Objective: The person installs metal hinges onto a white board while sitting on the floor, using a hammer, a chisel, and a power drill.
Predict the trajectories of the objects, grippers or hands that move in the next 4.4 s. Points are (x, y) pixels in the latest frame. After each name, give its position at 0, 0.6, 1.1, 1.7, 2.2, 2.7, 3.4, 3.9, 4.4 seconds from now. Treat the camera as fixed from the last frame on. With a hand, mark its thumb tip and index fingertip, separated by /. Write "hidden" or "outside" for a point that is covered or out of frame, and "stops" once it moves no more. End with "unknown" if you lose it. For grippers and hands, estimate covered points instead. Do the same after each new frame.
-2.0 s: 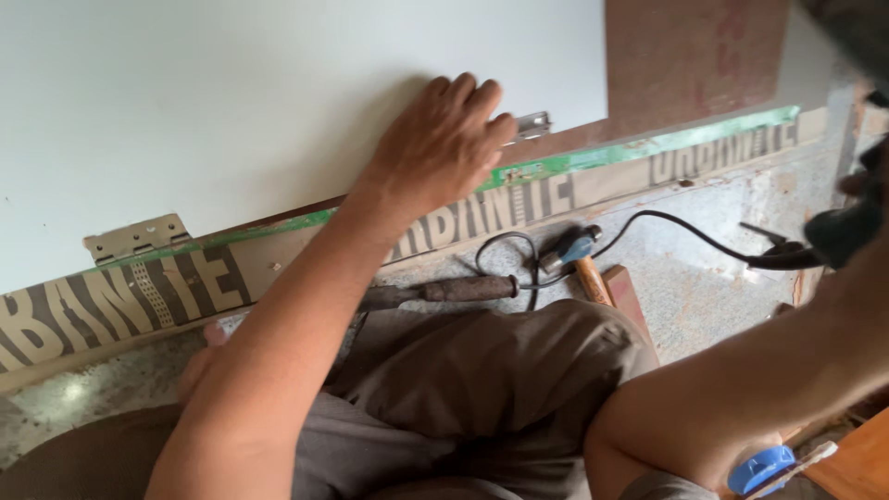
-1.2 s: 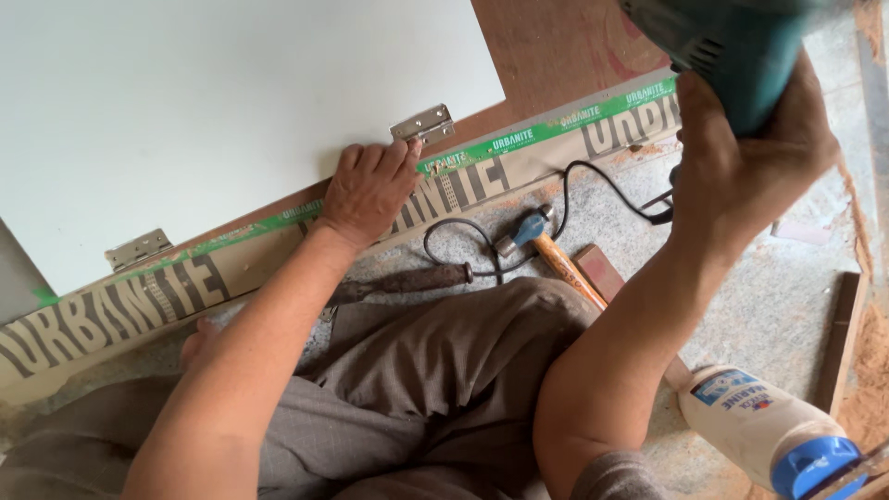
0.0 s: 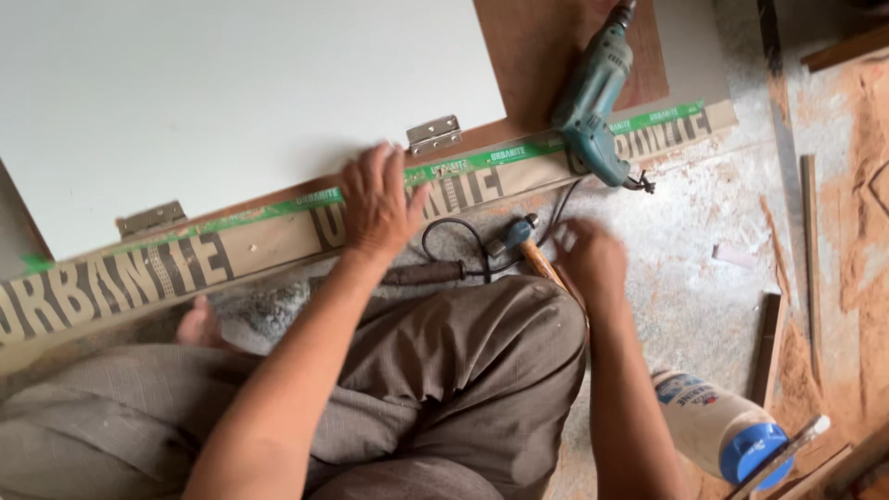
ball-peen hammer with wooden handle: (538, 258) (534, 192) (471, 170) (518, 135) (503, 154) (516, 132) (513, 166) (497, 193) (494, 177)
left hand: (431, 184)/(395, 143) (425, 178)/(369, 108) (424, 173)/(364, 103) (433, 159)/(360, 99) (443, 145)/(371, 91) (434, 155)/(384, 91) (423, 129)/(388, 107) (424, 120)/(387, 96) (418, 129)/(388, 97)
right hand: (552, 232)/(561, 220) (535, 213)/(544, 177) (460, 175)/(443, 136) (515, 151)/(525, 107) (491, 158)/(490, 115) (513, 145)/(530, 104) (502, 163)/(511, 152) (462, 205)/(477, 181) (456, 195)/(481, 169)

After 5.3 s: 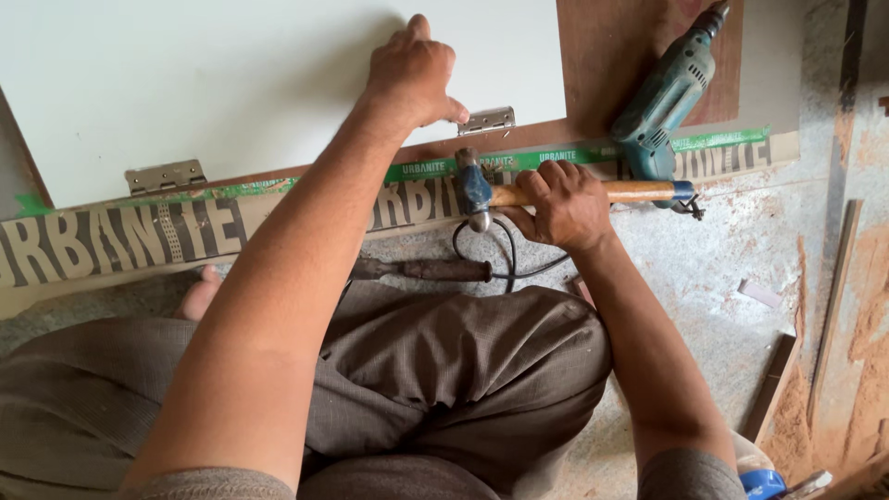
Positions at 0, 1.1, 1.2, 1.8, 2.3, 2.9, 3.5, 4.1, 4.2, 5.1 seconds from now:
ball-peen hammer with wooden handle: (542, 193) (562, 187) (562, 189) (566, 161) (587, 161) (674, 204) (666, 195) (518, 183) (517, 184) (572, 165)
left hand: (466, 124)/(436, 76) (473, 126)/(433, 76) (474, 130)/(435, 80) (475, 124)/(438, 67) (474, 129)/(435, 78) (489, 137)/(473, 124) (477, 148)/(459, 126) (464, 159)/(429, 104) (465, 159)/(430, 102) (460, 150)/(426, 97)
right hand: (494, 204)/(528, 185) (521, 194)/(552, 177) (527, 186)/(553, 181) (548, 158)/(561, 170) (569, 145)/(578, 161) (640, 205)/(631, 198) (638, 193)/(629, 191) (502, 182)/(514, 137) (501, 181)/(512, 135) (560, 159)/(567, 123)

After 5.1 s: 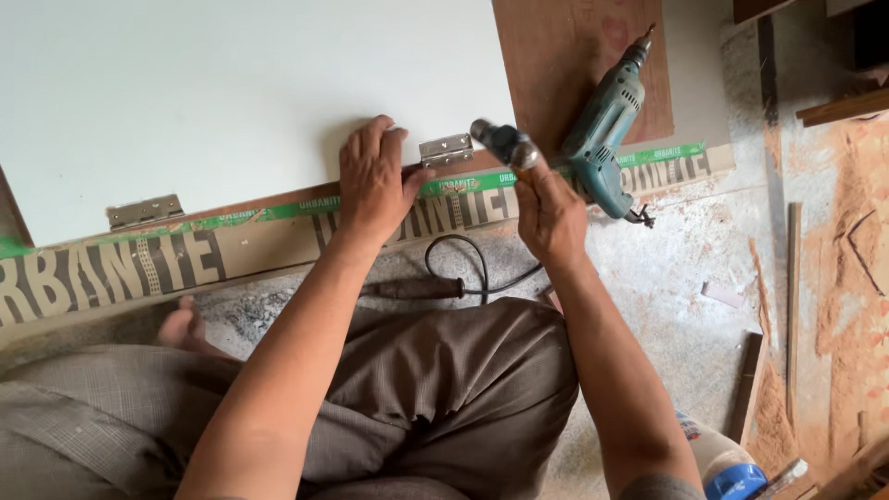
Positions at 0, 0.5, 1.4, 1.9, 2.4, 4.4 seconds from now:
teal power drill: (607, 128) (607, 128) (607, 128) (631, 115) (608, 143) (525, 104)
ball-peen hammer with wooden handle: (528, 174) (537, 208) (534, 293) (525, 287) stops
left hand: (435, 174)/(402, 129) (434, 182)/(406, 143) (433, 201)/(419, 162) (342, 183)/(334, 171) (519, 228)/(505, 138) (504, 89)/(503, 79)
right hand: (522, 175)/(524, 144) (510, 181)/(512, 156) (518, 230)/(544, 201) (592, 183)/(636, 157) (619, 204)/(645, 186) (531, 137)/(544, 91)

